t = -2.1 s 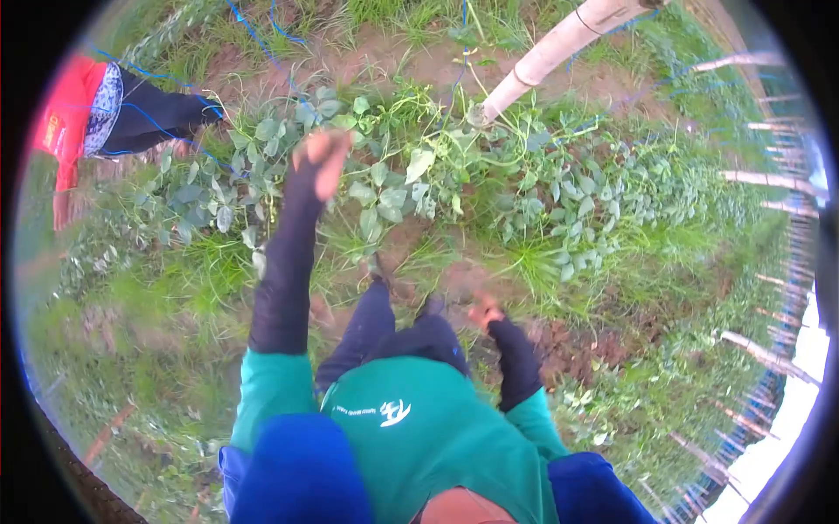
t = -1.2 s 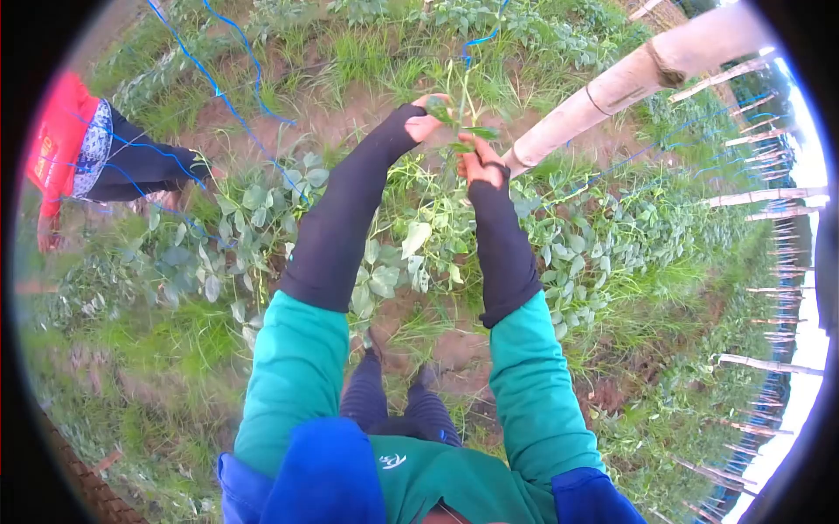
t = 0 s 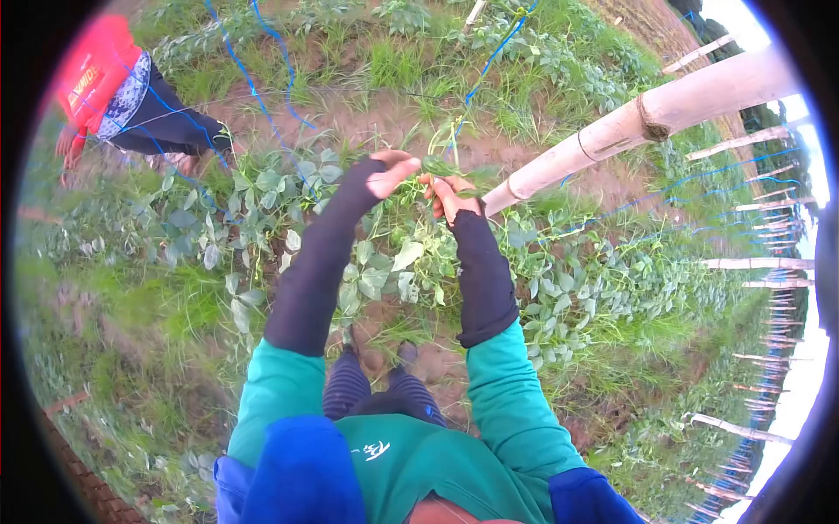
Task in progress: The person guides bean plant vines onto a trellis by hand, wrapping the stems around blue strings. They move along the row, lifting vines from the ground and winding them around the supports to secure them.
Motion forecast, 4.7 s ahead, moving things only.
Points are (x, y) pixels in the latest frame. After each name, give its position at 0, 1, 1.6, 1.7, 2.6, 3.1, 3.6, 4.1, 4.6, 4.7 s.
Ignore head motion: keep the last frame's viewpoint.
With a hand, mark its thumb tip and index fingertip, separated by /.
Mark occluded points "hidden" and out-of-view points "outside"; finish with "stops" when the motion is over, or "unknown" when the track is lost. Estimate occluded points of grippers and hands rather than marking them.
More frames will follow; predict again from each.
thin bean vine with leafy tip: (439, 157) (448, 142) (475, 151) (482, 146) (424, 131) (447, 151) (439, 165) (430, 180) (418, 173) (414, 176)
left hand: (410, 163)/(404, 160) (467, 243)/(494, 252) (458, 186)/(468, 166) (478, 197)/(495, 177) (432, 120)/(431, 111) (392, 179)/(388, 173) (419, 212)/(416, 210) (404, 202)/(416, 192) (437, 198)/(442, 185) (411, 191)/(392, 167)
right hand: (432, 177)/(424, 184) (443, 185)/(458, 150) (483, 167)/(478, 153) (480, 169)/(477, 156) (462, 231)/(459, 217) (453, 237)/(448, 230) (449, 196)/(451, 190) (429, 214)/(420, 209) (431, 211)/(428, 188) (430, 216)/(431, 193)

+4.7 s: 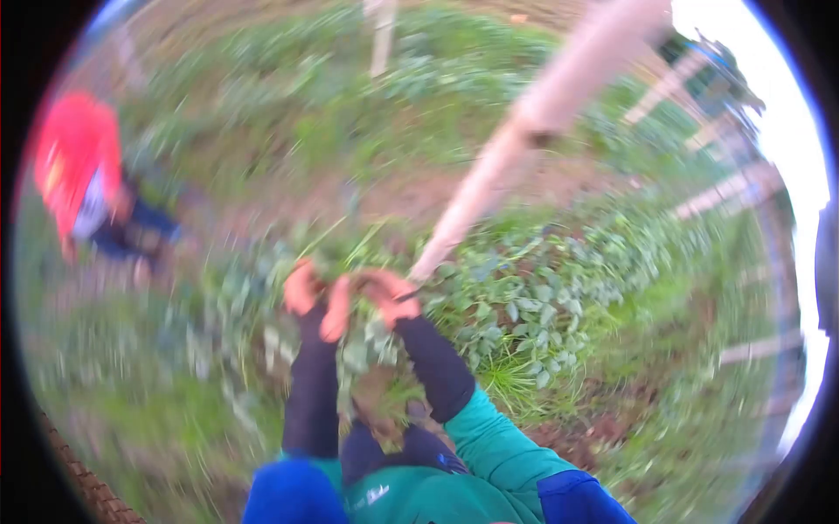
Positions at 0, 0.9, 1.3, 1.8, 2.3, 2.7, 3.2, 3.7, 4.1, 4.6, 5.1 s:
thin bean vine with leafy tip: (351, 255) (330, 230) (323, 213) (386, 231) (434, 246) stops
long curling bean vine: hidden hidden hidden (328, 294) (328, 294) (322, 337) (288, 358) (290, 363) (265, 384) (328, 307) (309, 263)
left hand: (340, 279)/(317, 264) (323, 245)/(332, 243) (327, 243)/(324, 225) (266, 289)/(267, 280) (338, 318)/(325, 309) (337, 375)/(333, 370) (287, 419)/(292, 417) (331, 412)/(329, 402) (272, 441)/(270, 437) (308, 467)/(315, 465) (299, 384)/(299, 381)
right hand: (370, 293)/(363, 272) (368, 262)/(364, 248) (377, 270)/(377, 237) (415, 423)/(413, 406) (397, 435)/(390, 428) (393, 410)/(387, 404) (356, 354)/(354, 347) (326, 402)/(320, 395) (388, 395)/(387, 392) (349, 312)/(355, 298) (348, 287)/(348, 277)

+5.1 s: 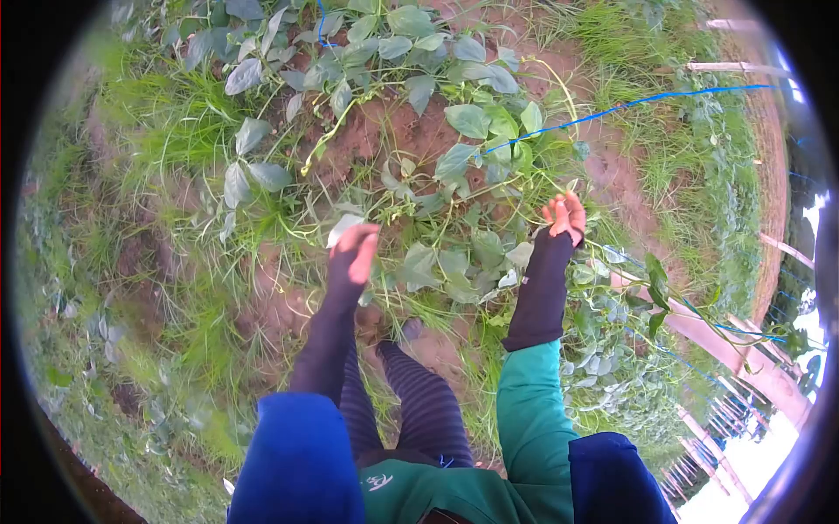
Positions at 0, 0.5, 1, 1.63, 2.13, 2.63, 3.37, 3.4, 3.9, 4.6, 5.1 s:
long curling bean vine: (570, 131) (504, 112) (501, 147) (482, 168) (457, 215) (443, 262) (473, 261) (472, 259) (508, 166) (533, 144) (559, 160)
left hand: (371, 237)/(372, 231) (477, 125)/(483, 125) (342, 209)/(341, 205) (350, 180)/(332, 163) (339, 201)/(337, 192) (401, 256)/(408, 245) (484, 280)/(495, 251) (481, 282)/(491, 256) (465, 187)/(467, 185) (492, 170)/(490, 167) (522, 183)/(521, 170)
right hand: (558, 200)/(569, 191) (544, 99)/(537, 85) (481, 234)/(484, 221) (490, 216)/(495, 211) (472, 272)/(476, 264) (469, 273)/(478, 253) (499, 232)/(495, 217) (501, 230)/(496, 215) (506, 224)/(515, 206) (537, 178)/(526, 156) (502, 205)/(505, 171)

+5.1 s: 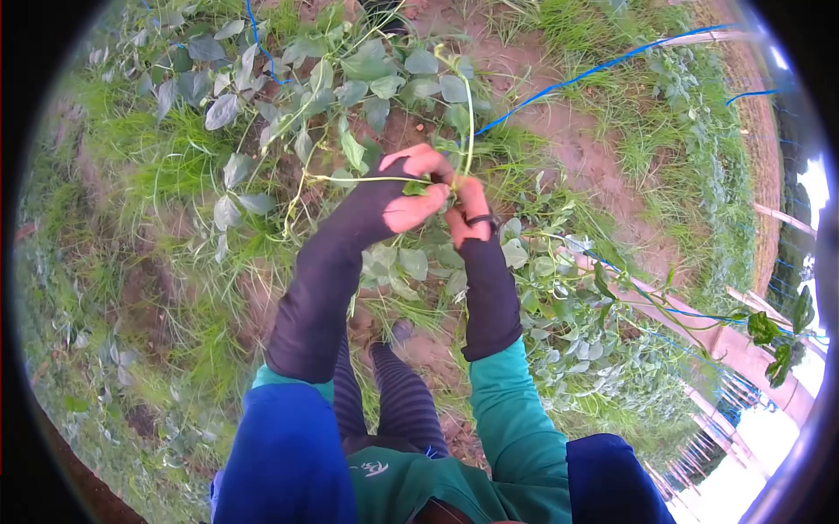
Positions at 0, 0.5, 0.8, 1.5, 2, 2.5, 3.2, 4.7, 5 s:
long curling bean vine: (465, 170) (497, 185) (477, 134) (436, 244) (459, 246) (460, 184) (457, 280) (486, 134) (486, 134)
bean vine with broad leaves: (387, 269) (387, 269) (387, 269) (387, 269) (387, 269) (387, 269) hidden (350, 306) (337, 315)
left hand: (444, 194)/(443, 181) (421, 124)/(425, 118) (444, 125)/(448, 107) (397, 254)/(414, 230) (472, 317)/(486, 308) (432, 174)/(438, 147) (478, 279)/(490, 274) (346, 352)/(337, 340) (319, 374)/(322, 363)
right hand: (450, 210)/(448, 178) (487, 166)/(485, 159) (457, 140)/(453, 130) (423, 219)/(433, 195) (462, 233)/(464, 224) (452, 198)/(448, 187) (446, 242)/(458, 212) (397, 364)/(397, 355) (377, 299)/(378, 294)

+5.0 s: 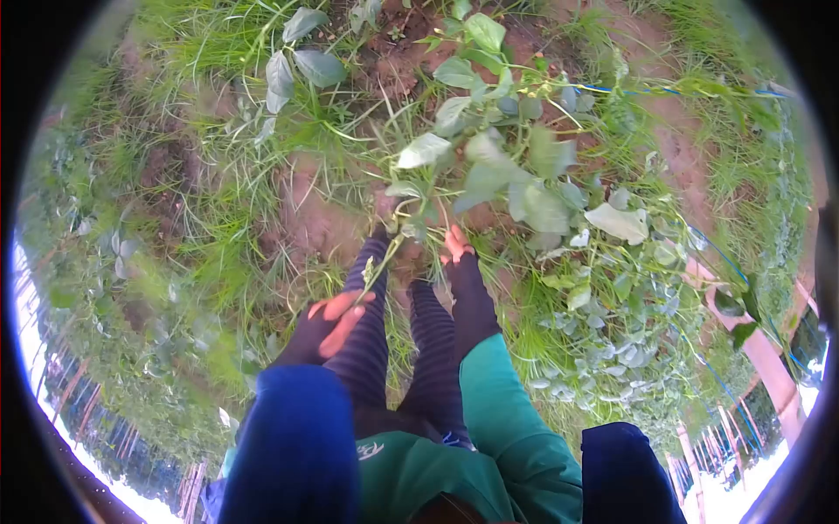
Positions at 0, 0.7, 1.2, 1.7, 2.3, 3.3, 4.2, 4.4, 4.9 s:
bean vine with broad leaves: (400, 236) (398, 280) (312, 304) (486, 380) hidden hidden hidden hidden hidden
left hand: (362, 312)/(368, 297) (368, 338)/(371, 302) (290, 408)/(285, 373) (500, 448)/(491, 424) unknown
right hand: (445, 230)/(445, 224) (507, 330)/(497, 312) (544, 441)/(550, 431) outside (792, 251)/(795, 210) unknown

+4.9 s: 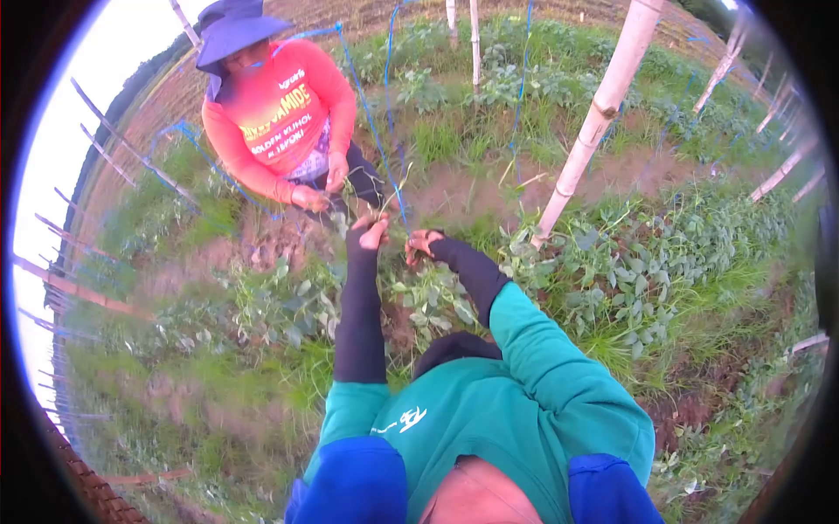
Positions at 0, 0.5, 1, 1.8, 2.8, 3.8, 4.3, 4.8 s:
bean vine with broad leaves: (393, 210) (427, 233) (395, 204) (386, 189) hidden hidden hidden hidden
slender trailing bean vine: hidden hidden hidden hidden (602, 280) (517, 307) (597, 312) (625, 283)
left hand: (383, 221)/(385, 217) (417, 233)/(422, 219) (397, 201)/(400, 209) (366, 183)/(363, 170) (518, 232)/(522, 222) (506, 313)/(503, 306) (591, 334)/(587, 327) (630, 272)/(627, 270)
right hand: (408, 245)/(406, 250) (413, 239)/(411, 225) (399, 221)/(395, 220) (409, 190)/(406, 192) (591, 362)/(588, 355) (562, 406)/(559, 403) (589, 373)/(595, 365) (630, 289)/(629, 284)

